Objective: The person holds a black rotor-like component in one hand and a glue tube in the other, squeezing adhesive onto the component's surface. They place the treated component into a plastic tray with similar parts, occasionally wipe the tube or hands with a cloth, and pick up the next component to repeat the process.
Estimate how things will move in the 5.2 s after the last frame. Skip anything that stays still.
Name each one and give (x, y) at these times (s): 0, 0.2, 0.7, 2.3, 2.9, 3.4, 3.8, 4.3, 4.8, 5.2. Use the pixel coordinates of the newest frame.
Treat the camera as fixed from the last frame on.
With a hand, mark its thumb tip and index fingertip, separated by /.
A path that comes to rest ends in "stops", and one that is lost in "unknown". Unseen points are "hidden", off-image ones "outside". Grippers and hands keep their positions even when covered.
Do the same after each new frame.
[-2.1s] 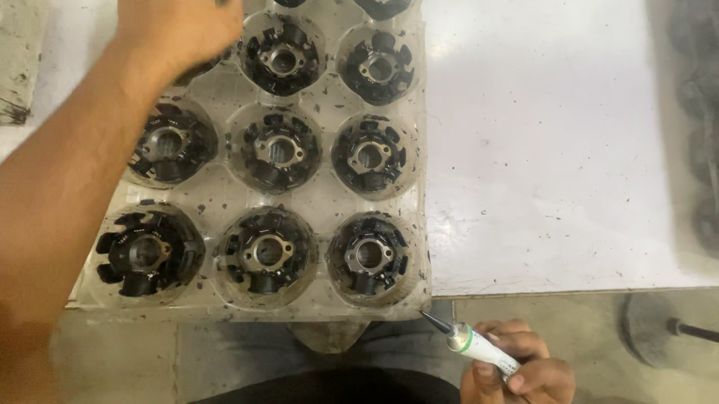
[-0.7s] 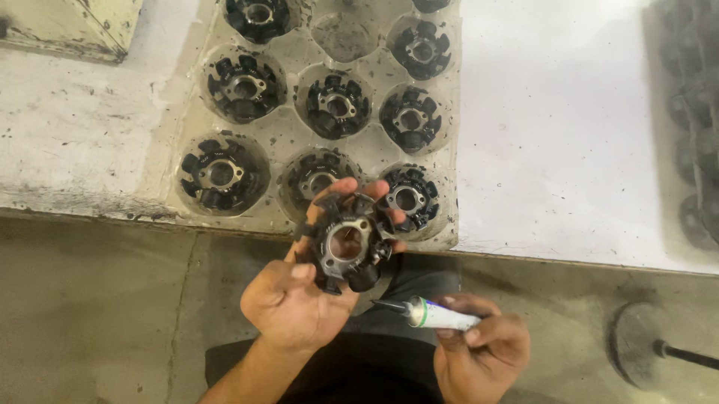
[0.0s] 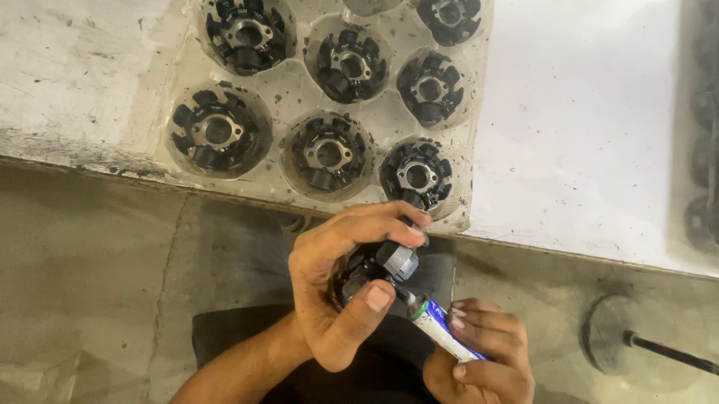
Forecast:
white and blue glue tube: (438, 327) (436, 325) (438, 323) (454, 318) (480, 308) (466, 273) (492, 280) (520, 268) (479, 328) (455, 326)
black rotor with metal hub: (371, 275) (370, 268) (371, 259) (369, 247) outside outside stops
black rotor with metal hub: hidden hidden hidden hidden hidden hidden hidden (437, 211) (397, 254) (404, 269)
left hand: (386, 288)/(407, 234) (379, 278)/(403, 233) (371, 265)/(394, 228) (325, 215)/(377, 200) outside unknown
right hand: (440, 331)/(466, 361) (444, 326)/(464, 361) (447, 318)/(463, 358) (451, 312)/(490, 346) (475, 308)/(516, 333) (463, 278)/(499, 298) (494, 284)/(520, 304) (528, 283)/(545, 289) (466, 320)/(509, 351) (457, 328)/(484, 357)

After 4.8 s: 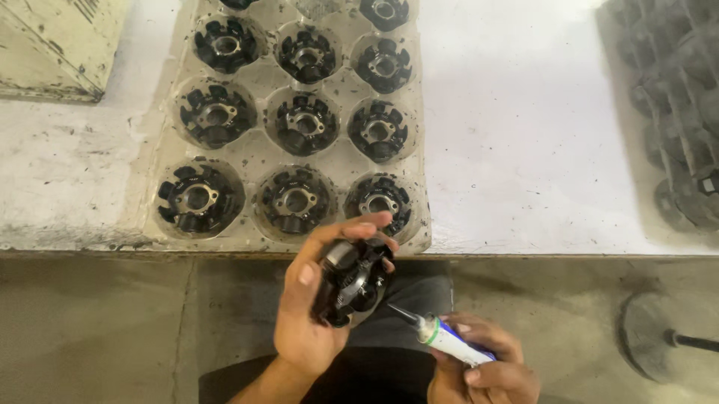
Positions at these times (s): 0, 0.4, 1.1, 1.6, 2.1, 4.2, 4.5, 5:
white and blue glue tube: (449, 340) (431, 342) (430, 336) (433, 336) (454, 337) (470, 267) (467, 285) (501, 259)
black rotor with metal hub: (353, 281) (357, 293) (365, 277) (366, 278) (357, 280) hidden outside outside
black rotor with metal hub: (383, 65) (383, 65) (383, 65) (383, 65) (383, 65) (383, 65) (383, 65) (433, 189)
left hand: (313, 268)/(364, 230) (332, 298)/(369, 259) (345, 270)/(376, 245) (346, 268)/(373, 249) (310, 265)/(346, 235) unknown
right hand: (437, 335)/(479, 358) (434, 344)/(458, 368) (438, 338)/(453, 360) (435, 333)/(457, 361) (449, 328)/(476, 359) (473, 272)/(495, 288) (469, 291)/(492, 308) (512, 272)/(522, 282)

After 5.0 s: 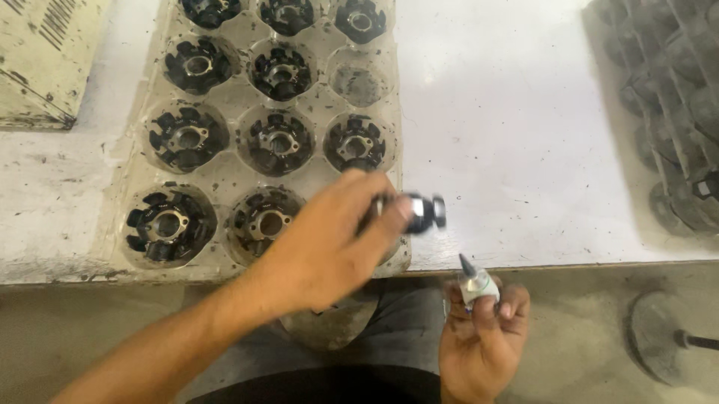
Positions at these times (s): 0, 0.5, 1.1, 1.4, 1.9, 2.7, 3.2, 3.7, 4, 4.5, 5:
white and blue glue tube: (477, 287) (409, 326) (390, 372) (385, 371) (394, 370) (448, 321) (485, 345) (409, 353) (401, 371) (404, 370) (465, 345)
black rotor with metal hub: (402, 214) (346, 284) (302, 320) (310, 326) (319, 310) (295, 306) (302, 307) (319, 312) (319, 313) (320, 309) (313, 209)
left hand: (402, 210)/(383, 221) (300, 275)/(326, 234) (254, 362)/(295, 298) (272, 347)/(309, 297) (275, 332)/(311, 289) (226, 294)/(279, 253) (236, 291)/(286, 255) (239, 293)/(286, 261) (238, 294)/(287, 264) (245, 288)/(296, 264) (266, 180)/(309, 174)
right hand: (488, 302)/(500, 312) (427, 337)/(447, 343) (383, 368)/(432, 395) (386, 367)/(410, 399) (399, 362)/(421, 400) (446, 335)/(447, 304) (490, 342)/(473, 318) (404, 352)/(444, 373) (409, 363)/(428, 401) (410, 366)/(429, 401) (459, 345)/(494, 371)

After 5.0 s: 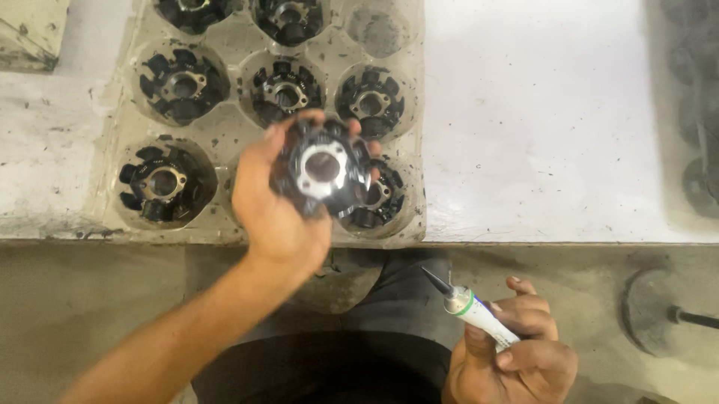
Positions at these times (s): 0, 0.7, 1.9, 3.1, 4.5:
white and blue glue tube: (479, 316) (466, 273) hidden (120, 256) (160, 272)
black rotor with metal hub: (321, 168) (381, 22) (392, 21) stops
grey knitted cloth: hidden hidden outside (69, 226) (50, 241)
left hand: (272, 130)/(320, 126) (357, 29)/(361, 9) outside (121, 288)/(62, 273) (66, 288)/(63, 261)
right hand: (473, 316)/(507, 343) (473, 273)/(497, 292) (278, 203)/(286, 208) (113, 278)/(130, 242) (164, 280)/(157, 283)

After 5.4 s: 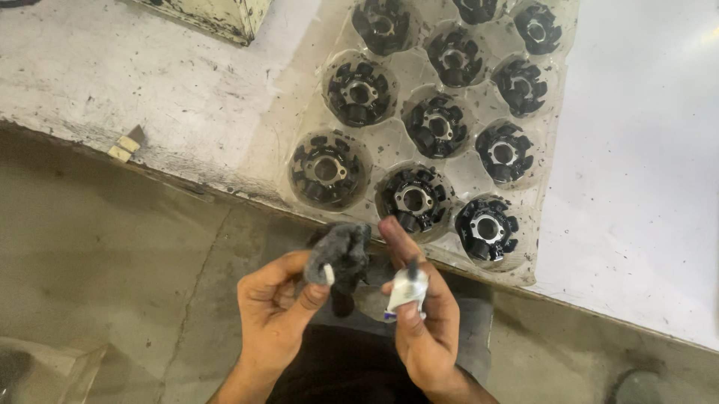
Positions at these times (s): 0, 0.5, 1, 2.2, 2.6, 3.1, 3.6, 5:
white and blue glue tube: (407, 292) (377, 317) (382, 308) (378, 332) (383, 333) (378, 324) (378, 323) (392, 341)
grey knitted cloth: (339, 258) (346, 273) (339, 299) (365, 303) (365, 299) (370, 290) (370, 287) (383, 299)
left hand: (331, 286)/(331, 258) (331, 303)/(327, 277) (333, 325)/(319, 323) (354, 323)/(345, 312) (352, 317)/(341, 304) (359, 308)/(352, 296) (360, 304)/(351, 290) (371, 320)/(363, 304)
right hand: (405, 305)/(388, 289) (373, 329)/(377, 324) (397, 317)/(402, 302) (389, 350)/(387, 349) (402, 341)/(397, 341) (374, 353)/(377, 345) (381, 334)/(373, 345) (400, 363)/(400, 361)

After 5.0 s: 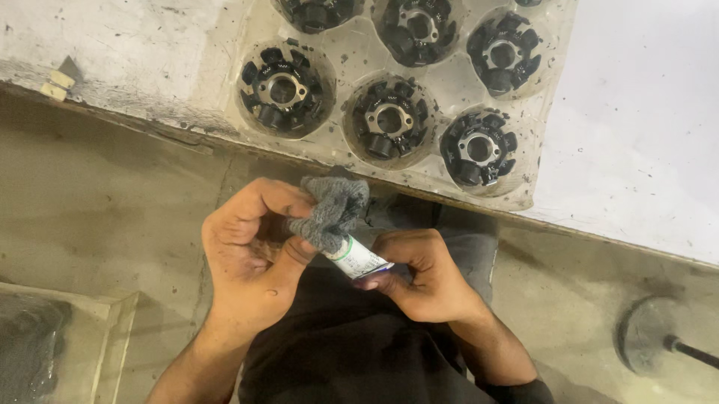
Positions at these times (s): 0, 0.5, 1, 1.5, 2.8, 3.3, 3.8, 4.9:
white and blue glue tube: (356, 259) (370, 245) (377, 253) (370, 255) (389, 285) (395, 254) (361, 237) (275, 216)
grey knitted cloth: (331, 210) (346, 203) (370, 210) (364, 200) (360, 204) (368, 230) (328, 209) (205, 192)
left hand: (318, 233)/(306, 215) (330, 222)/(323, 209) (348, 231)/(351, 220) (344, 215)/(338, 196) (332, 223)/(332, 197) (343, 256)/(342, 253) (321, 232)/(294, 228) (200, 214)/(184, 212)
right hand: (364, 280)/(365, 278) (376, 256)/(365, 248) (372, 266)/(356, 259) (368, 281)/(372, 265) (404, 346)/(415, 314) (432, 245)/(400, 228) (422, 230)/(367, 222) (285, 224)/(291, 203)

